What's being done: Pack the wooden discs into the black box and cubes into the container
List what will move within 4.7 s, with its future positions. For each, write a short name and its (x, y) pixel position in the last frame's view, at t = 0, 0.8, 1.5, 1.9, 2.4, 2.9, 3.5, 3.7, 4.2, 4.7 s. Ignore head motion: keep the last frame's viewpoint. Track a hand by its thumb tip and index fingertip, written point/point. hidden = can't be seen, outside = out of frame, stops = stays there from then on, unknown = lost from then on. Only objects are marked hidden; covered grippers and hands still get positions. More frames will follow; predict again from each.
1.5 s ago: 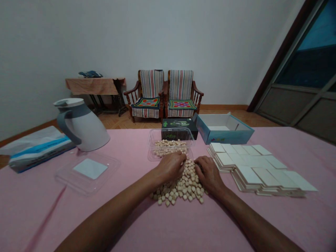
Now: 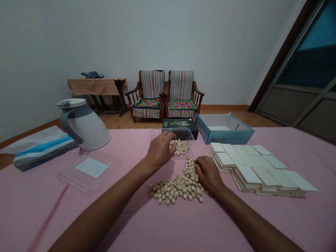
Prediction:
left hand: (174, 146)/(176, 142) (173, 177)/(181, 179) (172, 172)/(178, 171) (174, 180)/(178, 182) (169, 145)/(172, 142) (167, 181)/(170, 182) (163, 142)/(168, 139) (170, 167)/(174, 169) (173, 181)/(175, 181) (165, 150)/(169, 151)

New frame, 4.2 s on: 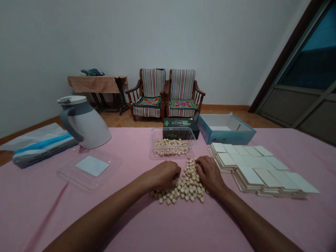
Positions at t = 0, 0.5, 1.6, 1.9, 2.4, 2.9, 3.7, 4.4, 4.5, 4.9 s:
left hand: (174, 180)/(176, 181) (167, 149)/(170, 150) (165, 154)/(167, 154) (155, 183)/(160, 183) (161, 146)/(164, 144) (158, 181)/(167, 184) (166, 147)/(168, 147) (164, 189)/(165, 173) (173, 194)/(172, 174) (188, 184)/(187, 168)

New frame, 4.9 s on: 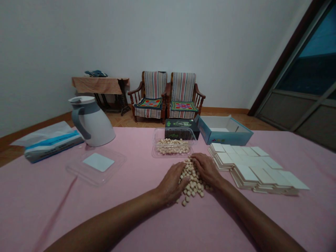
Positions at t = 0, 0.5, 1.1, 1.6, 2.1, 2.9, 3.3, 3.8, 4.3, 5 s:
pile of small wooden cubes: (192, 181) (180, 180) stops
left hand: (188, 179)/(188, 165) (158, 177)/(164, 177) (158, 179)/(163, 182) stops
right hand: (195, 160)/(191, 158) (191, 164)/(187, 162) (186, 161)/(184, 162) (182, 150)/(180, 153) (181, 165)/(180, 166) (178, 165)/(177, 169) (186, 146)/(182, 144) (178, 163)/(176, 166) (189, 145)/(184, 142) (183, 169)/(180, 172)

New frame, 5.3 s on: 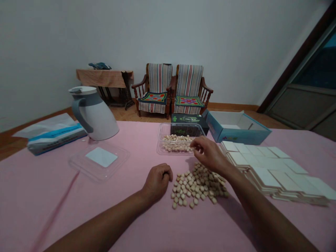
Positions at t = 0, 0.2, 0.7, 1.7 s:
right hand: (197, 151)/(192, 149) (201, 143)/(195, 139) (190, 173)/(185, 175) (186, 173)/(182, 174)

